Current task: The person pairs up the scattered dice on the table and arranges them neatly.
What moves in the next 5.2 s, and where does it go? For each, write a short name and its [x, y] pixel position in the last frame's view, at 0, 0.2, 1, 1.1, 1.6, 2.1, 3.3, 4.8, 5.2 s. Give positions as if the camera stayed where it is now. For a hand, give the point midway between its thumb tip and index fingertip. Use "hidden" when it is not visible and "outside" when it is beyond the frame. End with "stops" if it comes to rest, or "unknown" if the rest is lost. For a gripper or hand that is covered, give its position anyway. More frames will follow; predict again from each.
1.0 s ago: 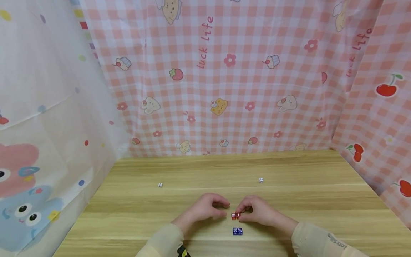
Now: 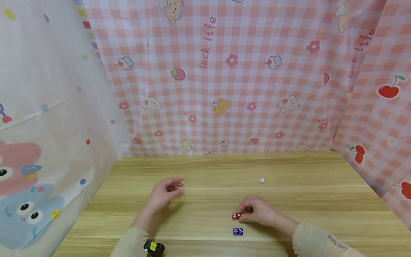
small white die: [161, 185] [161, 185] [161, 185] [161, 185] [161, 185] [161, 185] [167, 185] [193, 188] [200, 190]
left hand: [183, 183] [174, 179] [158, 177] [160, 177] [162, 179] [162, 181] [168, 184] [193, 186] [200, 188]

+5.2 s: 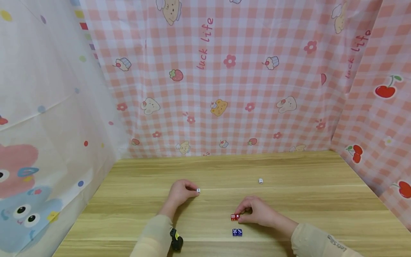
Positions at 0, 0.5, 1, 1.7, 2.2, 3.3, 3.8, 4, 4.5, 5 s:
small white die: [198, 191] [207, 192] [215, 195] [223, 198] [228, 201] stops
left hand: [198, 189] [206, 191] [213, 193] [222, 197] [226, 200] stops

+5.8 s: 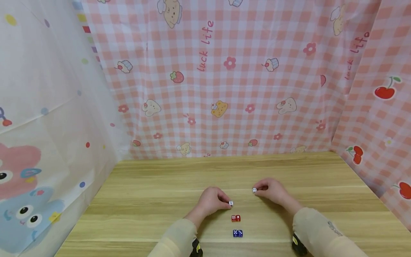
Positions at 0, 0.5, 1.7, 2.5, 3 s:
small white die: [254, 190] [246, 196] [236, 203] stops
right hand: [251, 189] [243, 194] [234, 201] stops

